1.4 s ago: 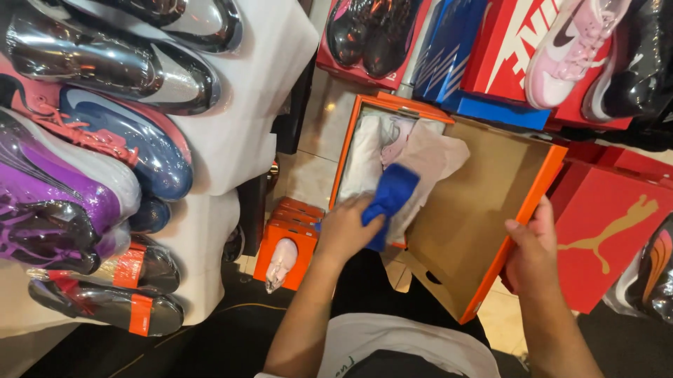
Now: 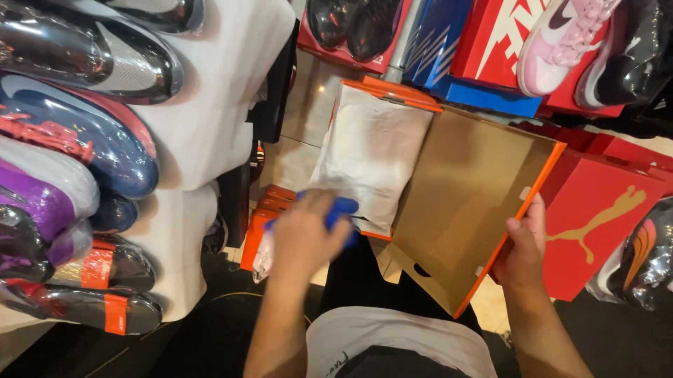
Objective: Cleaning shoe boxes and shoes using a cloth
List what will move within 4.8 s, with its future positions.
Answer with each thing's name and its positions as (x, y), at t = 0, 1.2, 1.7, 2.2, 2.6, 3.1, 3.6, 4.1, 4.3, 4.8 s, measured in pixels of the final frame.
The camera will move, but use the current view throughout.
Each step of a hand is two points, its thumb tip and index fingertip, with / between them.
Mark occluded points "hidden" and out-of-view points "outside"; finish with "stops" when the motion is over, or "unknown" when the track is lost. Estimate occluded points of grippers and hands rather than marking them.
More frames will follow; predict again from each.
blue cloth: (334, 213) (457, 233) (459, 238) (393, 201) (358, 183) (362, 182) (374, 178) (337, 218) (347, 227) (347, 226)
orange Nike shoe box: (426, 189) (423, 190) (425, 191) (433, 191) (438, 187) (441, 190) (438, 191) (421, 196) (430, 193) (390, 194)
left hand: (341, 217)/(333, 194) (443, 263)/(458, 245) (448, 274)/(469, 259) (392, 198)/(384, 182) (356, 168)/(346, 138) (366, 155)/(353, 122) (384, 146)/(363, 128) (333, 200)/(321, 195) (343, 221)/(327, 201) (338, 220)/(324, 199)
right hand: (512, 224)/(515, 185) (516, 232)/(522, 189) (524, 229)/(524, 189) (530, 228)/(534, 179) (538, 223)/(538, 182) (542, 226)/(543, 182) (535, 228)/(535, 183) (521, 234)/(505, 221) (526, 239)/(528, 195) (451, 233)/(475, 182)

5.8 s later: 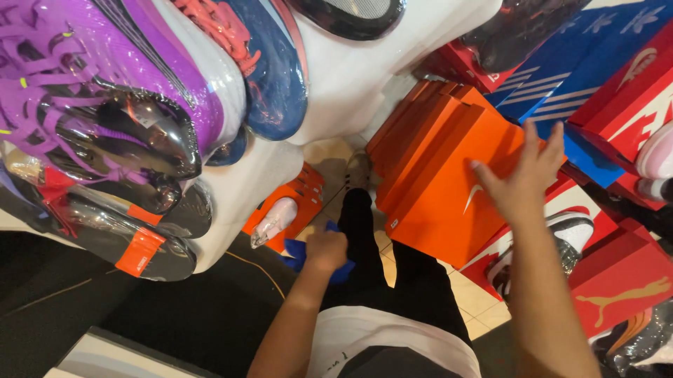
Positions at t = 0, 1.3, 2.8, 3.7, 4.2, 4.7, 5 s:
blue cloth: (316, 257) (313, 314) (299, 247) (386, 265) (413, 151) (412, 128) (371, 155)
orange Nike shoe box: (463, 189) (343, 286) (315, 224) (302, 210) stops
orange Nike shoe box: hidden (456, 127) (456, 127) (456, 127) (423, 127) (433, 140) (431, 131)
left hand: (337, 252)/(336, 252) (290, 283)/(287, 278) (295, 230)/(295, 231) (346, 224)/(338, 213) (378, 186)/(356, 181) stops
right hand: (475, 164)/(529, 120) (379, 304)/(378, 243) (327, 216)/(333, 205) (388, 285)/(394, 258) (393, 185)/(405, 146) (388, 139)/(393, 120) (358, 164)/(371, 152)

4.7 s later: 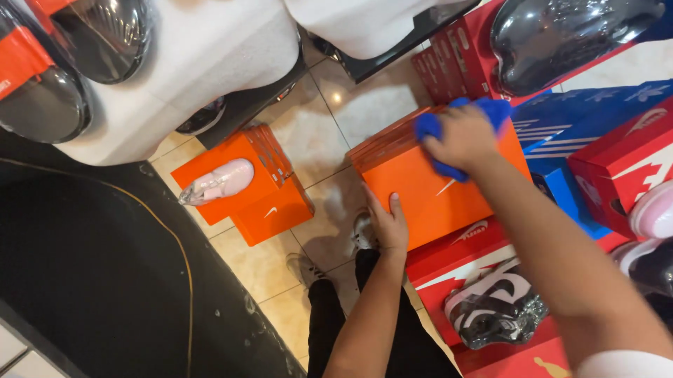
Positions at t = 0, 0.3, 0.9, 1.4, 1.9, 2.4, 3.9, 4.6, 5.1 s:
blue cloth: (460, 134) (393, 157) (405, 158) (462, 164) (496, 141) (510, 163) (507, 181) (507, 180) (387, 253)
orange Nike shoe box: (442, 184) (443, 173) (443, 170) (437, 174) (426, 186) (418, 181) (418, 191) (423, 191) (431, 195)
left hand: (395, 196)/(363, 185) (388, 194)/(361, 186) (379, 197)/(361, 185) (387, 186)/(364, 177) (386, 186)/(356, 183) (389, 184)/(355, 186) (441, 153)/(424, 128) (438, 155)/(416, 135) (442, 154)/(419, 134)
right hand: (425, 139)/(435, 119) (374, 161)/(392, 156) (395, 194)/(378, 155) (441, 193)/(436, 153) (453, 157)/(491, 116) (508, 147)/(521, 149) (529, 157)/(529, 173) (527, 158)/(519, 170) (404, 244)/(400, 243)

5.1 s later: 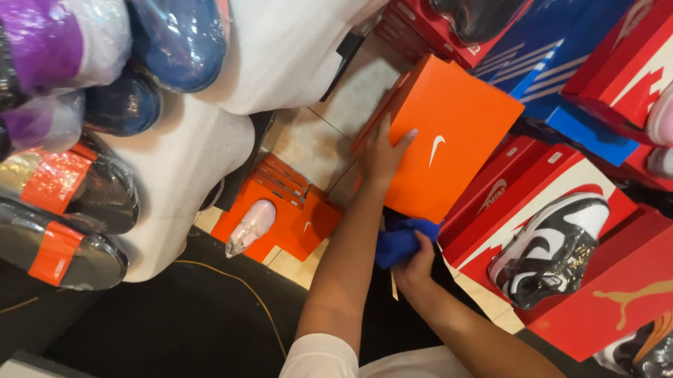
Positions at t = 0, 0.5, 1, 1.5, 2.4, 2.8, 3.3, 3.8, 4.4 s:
blue cloth: (403, 240) (397, 218) (345, 213) (458, 151) (396, 138) (409, 133) (400, 129) (404, 142) (524, 141)
orange Nike shoe box: (442, 145) (444, 147) (453, 150) (465, 155) (460, 157) (466, 158) (460, 160) (449, 167) (491, 172)
left hand: (414, 131)/(388, 116) (417, 137)/(391, 119) (426, 137)/(400, 122) (482, 203)/(489, 169) (408, 156)/(394, 130) (416, 119)/(416, 105) (383, 108)/(377, 101) (404, 132)/(410, 114) (546, 179)/(559, 143)
right hand: (415, 227)/(412, 226) (384, 214)/(391, 209) (372, 237)/(377, 218) (488, 194)/(520, 155) (485, 184)/(501, 147) (478, 175)/(510, 144) (478, 166)/(512, 127) (481, 136)/(494, 98) (626, 152)/(596, 134)

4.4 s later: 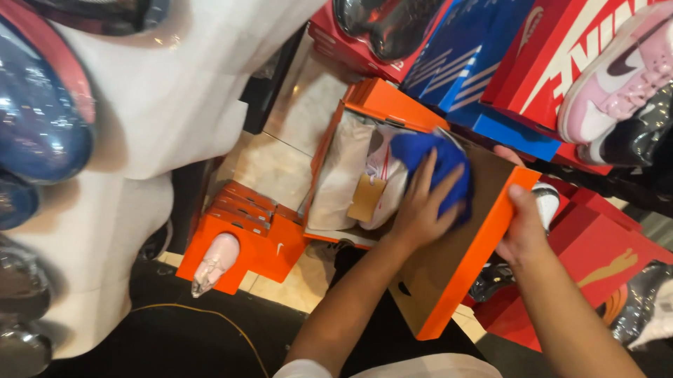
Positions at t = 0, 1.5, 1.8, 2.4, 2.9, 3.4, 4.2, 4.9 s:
blue cloth: (433, 168) (452, 223) (454, 175) (449, 186) (362, 269) (331, 297) outside (286, 305)
orange Nike shoe box: (405, 205) (400, 200) (393, 200) (398, 197) (380, 208) (335, 201) (264, 329) (284, 277)
left hand: (462, 203)/(463, 169) (462, 269)/(467, 245) (469, 188)/(470, 164) (462, 200)/(459, 184) (366, 281)/(356, 266) (321, 253)/(306, 250) (247, 367)/(252, 355) (268, 293)/(272, 295)
right hand: (518, 176)/(497, 156) (519, 183)/(506, 160) (511, 173)/(496, 156) (523, 177)/(512, 152) (483, 188)/(485, 164) (359, 160)/(367, 119) (288, 318)/(303, 279) (294, 266)/(304, 246)

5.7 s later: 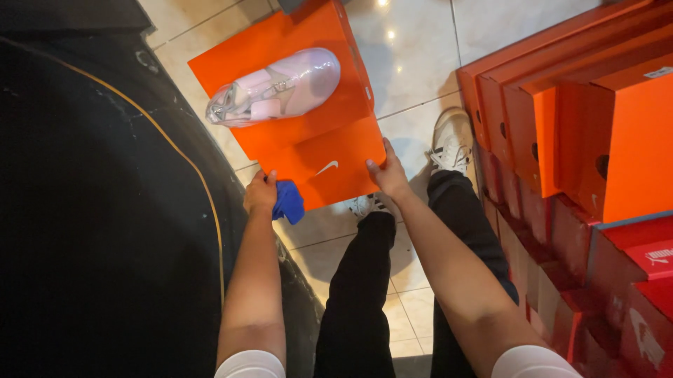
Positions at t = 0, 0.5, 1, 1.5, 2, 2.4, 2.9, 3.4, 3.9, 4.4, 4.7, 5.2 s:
blue cloth: (287, 202) (271, 166) (264, 159) outside outside outside outside outside outside outside outside outside
orange Nike shoe box: (326, 165) (344, 156) stops
orange Nike shoe box: (636, 147) (636, 147) (636, 147) (636, 147) (636, 110) (622, 105) (629, 94) (618, 106) (600, 107) (583, 115) (590, 108) (585, 111)
left hand: (274, 170)/(268, 172) (254, 137)/(248, 132) (245, 155)/(243, 148) (610, 183)/(619, 147) (617, 110)/(532, 103) (599, 108)/(527, 107) (598, 102)/(523, 110) (587, 108)/(520, 112) (583, 105)/(517, 111) (582, 106)/(519, 111) (586, 109)/(518, 115) (569, 114)/(506, 119)
right hand: (364, 158)/(382, 139) (378, 119)/(381, 78) (406, 120)/(408, 81) outside outside outside (667, 14)/(668, 10) outside outside outside outside outside

